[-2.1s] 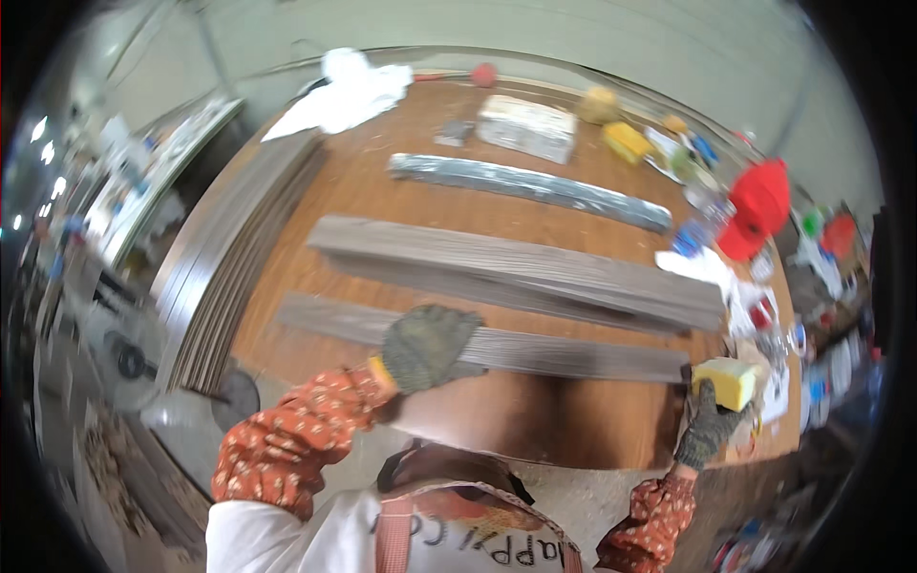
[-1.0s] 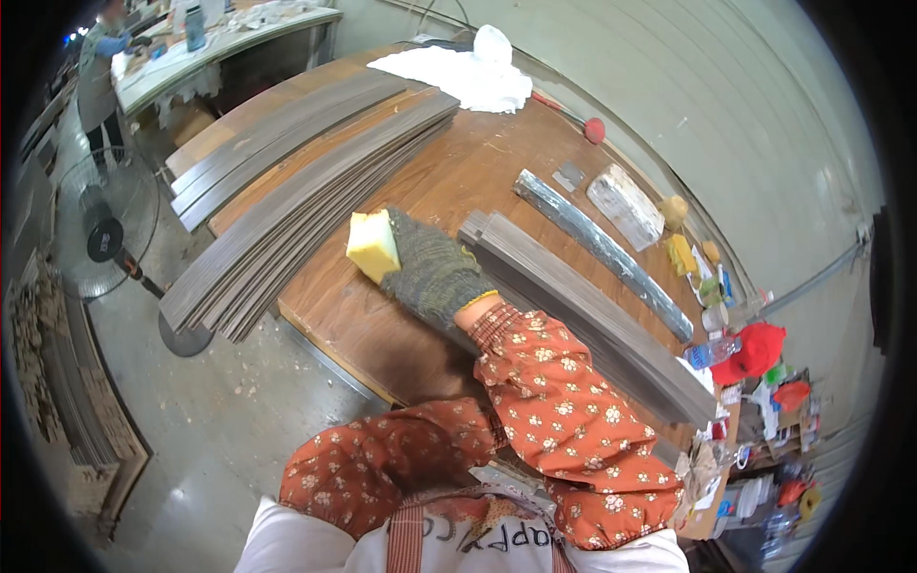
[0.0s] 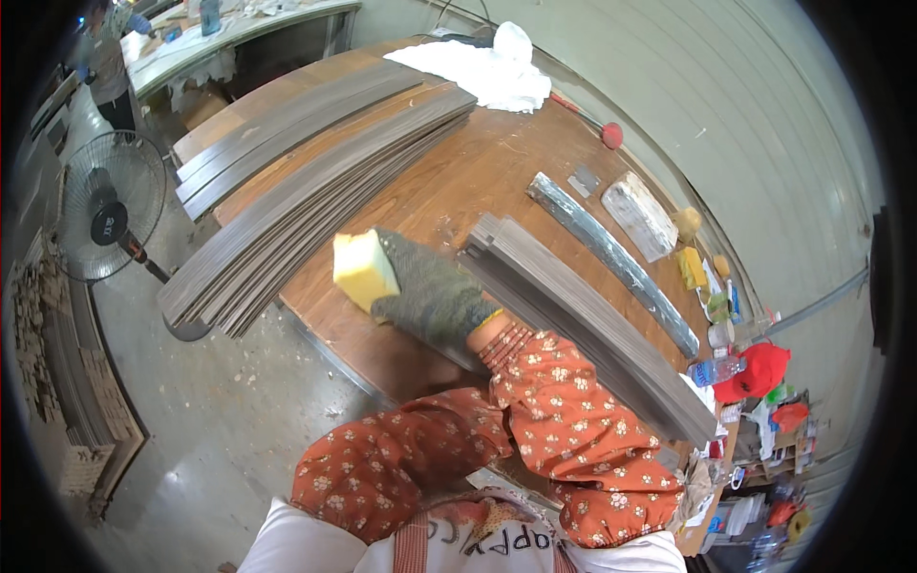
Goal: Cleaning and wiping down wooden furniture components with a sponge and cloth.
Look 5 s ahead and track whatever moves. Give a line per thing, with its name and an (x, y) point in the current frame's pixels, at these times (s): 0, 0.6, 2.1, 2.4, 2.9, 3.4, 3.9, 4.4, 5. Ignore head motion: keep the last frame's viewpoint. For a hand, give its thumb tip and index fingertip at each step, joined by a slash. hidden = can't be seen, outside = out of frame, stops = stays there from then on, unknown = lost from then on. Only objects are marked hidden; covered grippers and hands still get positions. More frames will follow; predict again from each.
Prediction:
yellow sponge: (364, 269) (569, 237) (689, 473) (694, 480) (713, 437) stops
off-white wiping cloth: (671, 499) (671, 499) (671, 499) (671, 499) (678, 486) (709, 480) (634, 426) (512, 352) (738, 477)
grey wood-grain plank: (466, 358) (497, 363) (575, 417) (572, 414) (554, 403) (534, 392) (518, 380) (559, 409) (619, 433)
left hand: (554, 403)/(562, 380) (562, 413)/(574, 391) (567, 429)/(590, 394) (562, 427)/(584, 392) (461, 345)/(440, 308) (420, 308)/(421, 321) (419, 309)/(430, 324) (426, 326)/(438, 328) (270, 286)/(276, 275)
right hand: (372, 300)/(376, 233) (525, 279)/(569, 223) (671, 470)/(686, 468) (675, 478)/(693, 480) (650, 488)/(682, 477) (697, 494)/(711, 486) (620, 444)/(641, 420) (495, 391)/(508, 356) (733, 471)/(739, 467)

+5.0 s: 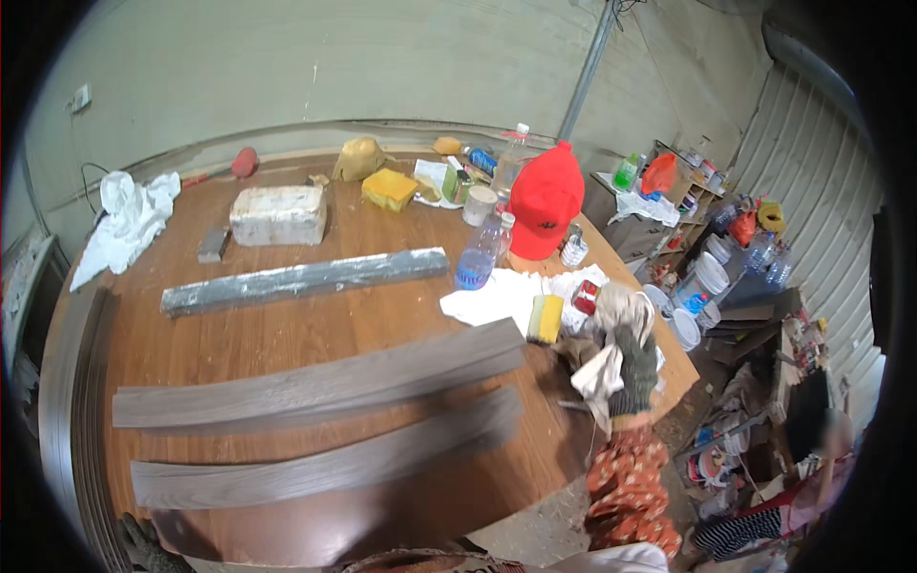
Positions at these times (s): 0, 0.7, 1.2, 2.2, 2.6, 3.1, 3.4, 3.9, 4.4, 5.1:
off-white wiping cloth: (609, 344) (508, 247) (539, 229) (438, 239) (406, 246) (310, 437) (176, 483) (202, 480) (193, 476) (184, 478)
grey wood-grain plank: (337, 470) (337, 470) (337, 470) (337, 470) (337, 470) (231, 483) (287, 481) (293, 483) (285, 482) (270, 482)
small clear bottle with white cap: (503, 238) (487, 241) (467, 212) (391, 245) (390, 284) (393, 274) stops
left hand: (123, 531)/(126, 519) outside (375, 316)/(345, 220) (350, 271)/(364, 229) (97, 475)/(81, 471) (150, 491)/(175, 503) (175, 508)/(190, 509) (160, 503)/(178, 500) (169, 511)/(183, 505) (169, 513)/(182, 502)
right hand: (609, 327)/(618, 309) (488, 238)/(489, 212) (528, 191)/(534, 156) (438, 219)/(442, 196) (400, 237)/(392, 211) (313, 439)/(308, 389) (189, 506)/(161, 462) (216, 517)/(180, 464) (213, 510)/(172, 465) (193, 507)/(162, 475)

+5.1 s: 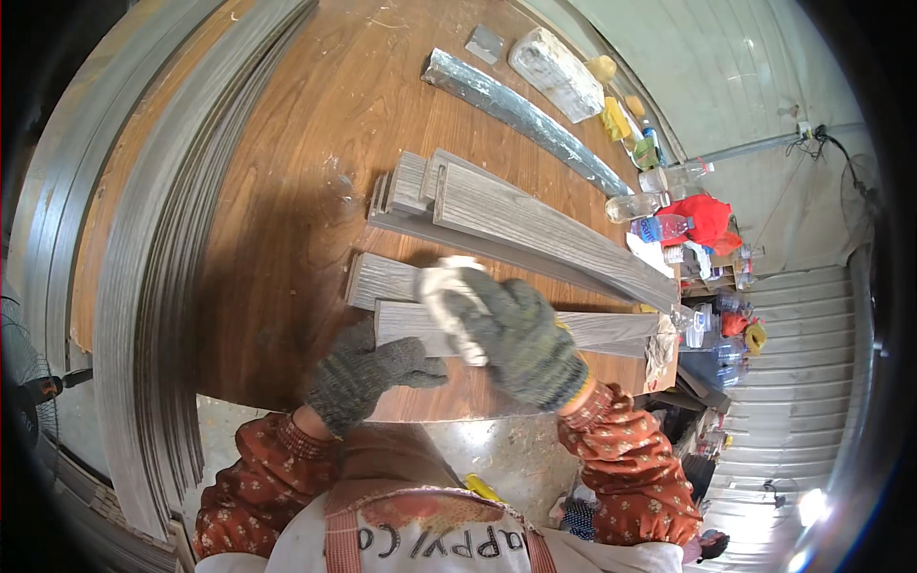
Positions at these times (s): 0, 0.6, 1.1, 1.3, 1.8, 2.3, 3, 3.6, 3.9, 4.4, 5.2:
off-white wiping cloth: (451, 301) (498, 319) (638, 316) (649, 330) (635, 359) stops
grey wood-grain plank: (570, 331) (570, 336) (524, 328) (557, 330) (605, 343) (643, 428) (166, 204) (142, 123) (221, 99) stops
grey wood-grain plank: (396, 281) (396, 281) (396, 281) (396, 281) (396, 281) (396, 281) (396, 281) (396, 281) (396, 281) (536, 321) (514, 307)
left hand: (411, 351)/(422, 331) (395, 369)/(397, 335) (350, 354)/(335, 338) (341, 345)/(323, 306) (264, 372)/(234, 316) (353, 522)/(230, 535) (186, 491)/(111, 459) (165, 480)/(77, 421) (552, 384)/(622, 255) (515, 353)/(550, 300) (523, 347)/(540, 297)
right hand: (476, 345)/(443, 296) (497, 360)/(511, 317) (625, 336)/(647, 313) (635, 340)/(656, 327) (608, 350)/(628, 331) (611, 386)/(619, 381) (218, 148)/(153, 129) (156, 162)/(142, 148) (410, 419)/(358, 379) (628, 353)/(649, 344) (646, 332)/(670, 323)

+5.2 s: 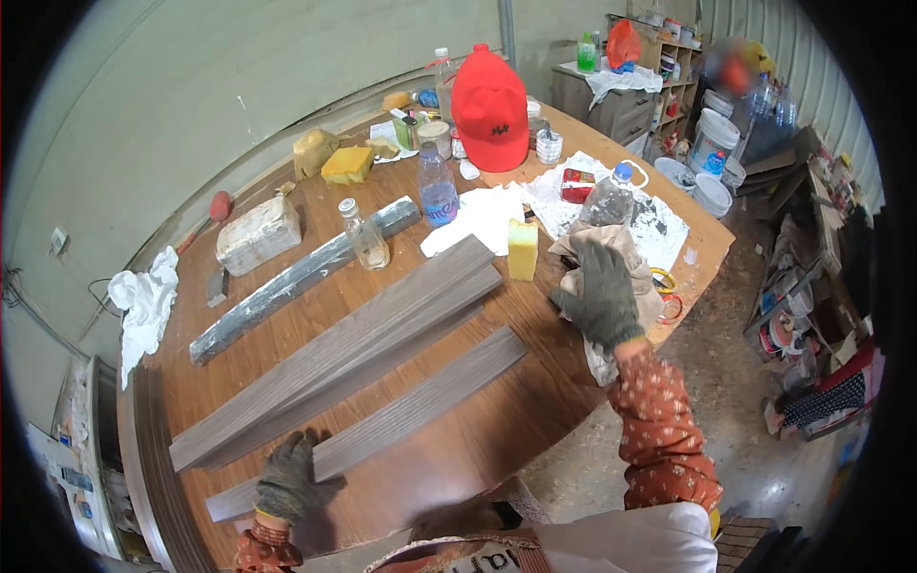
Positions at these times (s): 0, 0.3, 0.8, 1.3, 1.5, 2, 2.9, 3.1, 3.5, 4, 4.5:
yellow sponge: (523, 249) (525, 233) (552, 296) (533, 306) (471, 316) (185, 500) (162, 485) (183, 501) (199, 515) (251, 458) (540, 295)
grey wood-grain plank: (387, 425) (401, 414) (399, 415) (351, 442) (359, 434) (323, 448) (327, 434) (334, 438) (341, 438) (375, 435) (387, 429)
left hand: (343, 480)/(318, 436) (411, 448)/(386, 400) (408, 440)/(386, 398) (418, 428)/(396, 388) (355, 452)/(324, 416) (328, 461)/(297, 435) (317, 458)/(304, 435) (318, 445)/(303, 426) (327, 435)/(310, 427) (328, 469)/(307, 445) (352, 471)/(319, 439)
right hand: (556, 291)/(574, 240) (513, 248)/(542, 210) (537, 318)/(554, 274) (544, 314)/(558, 265) (488, 329)/(497, 263) (201, 517)/(171, 484) (181, 505)/(149, 461) (200, 520)/(173, 483) (216, 523)/(186, 499) (269, 480)/(244, 438) (543, 296)/(565, 266)

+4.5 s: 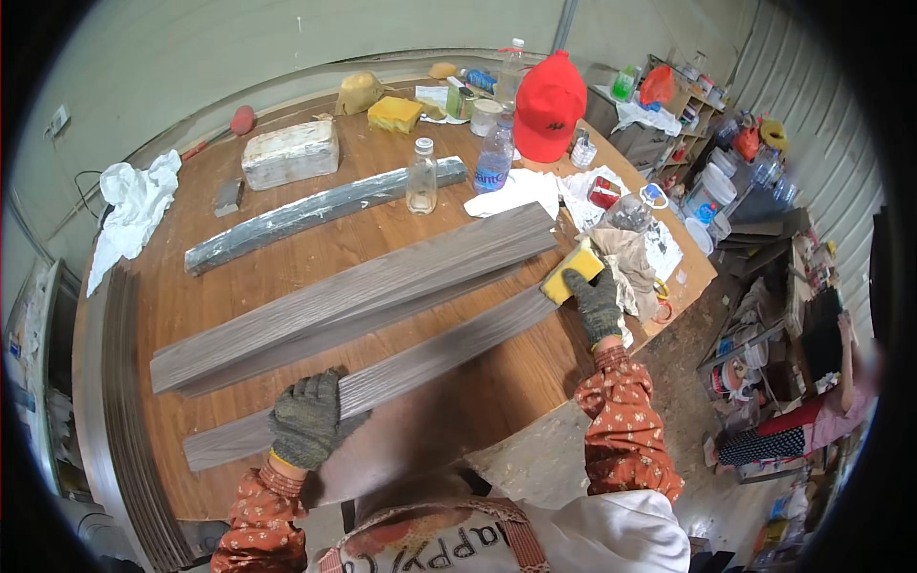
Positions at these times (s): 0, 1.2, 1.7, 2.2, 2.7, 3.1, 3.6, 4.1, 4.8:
yellow sponge: (572, 272) (558, 234) stops
off-white wiping cloth: (616, 301) (616, 301) (608, 284) (451, 324) (496, 311) (528, 309) (568, 308) (332, 377) (520, 295)
grey wood-grain plank: (384, 380) (397, 372) (396, 372) (389, 380) (368, 392) (365, 396) (352, 396) stops
left hand: (366, 414)/(338, 375) (338, 427)/(316, 382) (338, 428)/(314, 386) (343, 426)/(318, 387) (346, 423)/(323, 383) (346, 424)/(326, 385) (345, 424)/(323, 388) (346, 424)/(307, 387) (337, 423)/(304, 391)
right hand: (568, 275)/(588, 256) (589, 279)/(605, 241) (618, 264)/(616, 254) (462, 347)/(455, 319) (490, 300)/(498, 291) (521, 277)/(533, 269) (580, 280)/(592, 279) (358, 401)/(344, 364) (532, 280)/(535, 260)

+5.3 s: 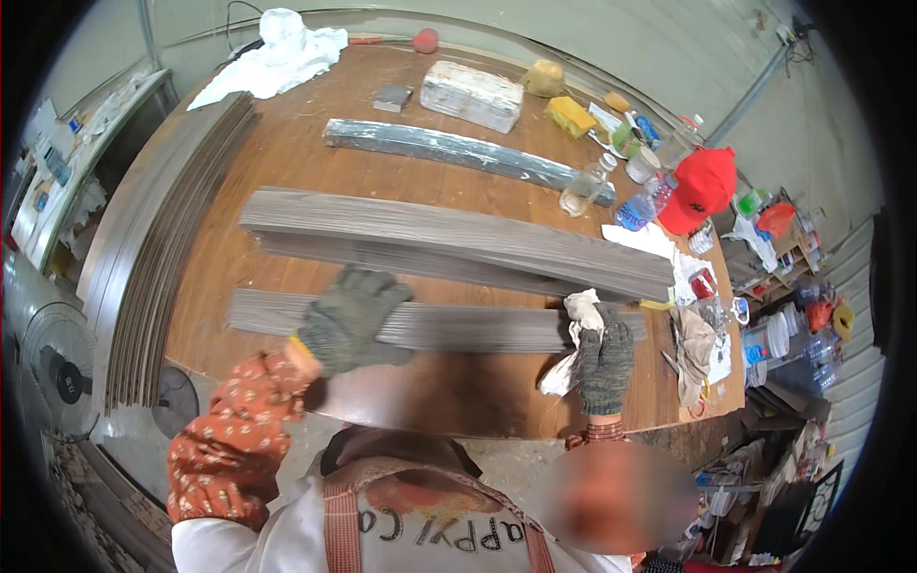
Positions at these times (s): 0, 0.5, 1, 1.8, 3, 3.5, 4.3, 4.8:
off-white wiping cloth: (577, 332) (436, 314) (413, 314) (370, 307) (298, 299) (341, 313) (608, 385) (590, 356)
grey wood-grain plank: (437, 328) (387, 324) (373, 325) (356, 321) (418, 326) (463, 332) (477, 331) (478, 328)
left hand: (404, 355)/(396, 295) (300, 341)/(278, 287) (285, 321)/(275, 273) (287, 324)/(264, 273) (262, 321)/(253, 302) (242, 313)/(235, 290) (363, 349)/(370, 311) (399, 356)/(401, 300)
right hand: (592, 328)/(603, 308) (428, 327)/(437, 293) (415, 331)/(416, 304) (361, 334)/(363, 295) (297, 317)/(291, 300) (353, 348)/(340, 307) (626, 378)/(624, 378) (591, 367)/(588, 349)

